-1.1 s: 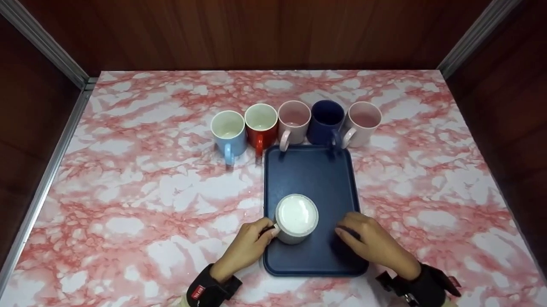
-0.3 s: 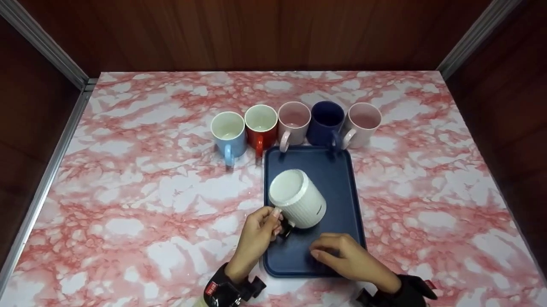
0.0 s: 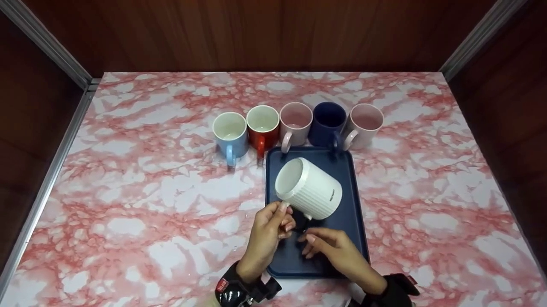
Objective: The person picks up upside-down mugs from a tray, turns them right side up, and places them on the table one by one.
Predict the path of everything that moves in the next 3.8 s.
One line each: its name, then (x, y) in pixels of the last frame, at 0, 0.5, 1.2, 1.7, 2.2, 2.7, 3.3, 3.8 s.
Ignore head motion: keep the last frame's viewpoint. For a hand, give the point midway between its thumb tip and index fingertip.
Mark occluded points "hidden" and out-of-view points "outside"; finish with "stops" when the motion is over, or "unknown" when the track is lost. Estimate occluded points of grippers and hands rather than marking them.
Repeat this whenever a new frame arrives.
white ribbed mug with black handle: (309, 189) (319, 188) (324, 187) (327, 188) (334, 181) (386, 162) (410, 145) (403, 137)
left hand: (293, 206) (302, 207) (311, 211) (315, 213) (313, 204) (280, 192) (260, 198) (254, 203)
right hand: (309, 233) (320, 221) (328, 221) (336, 220) (351, 213) (395, 190) (413, 165) (407, 151)

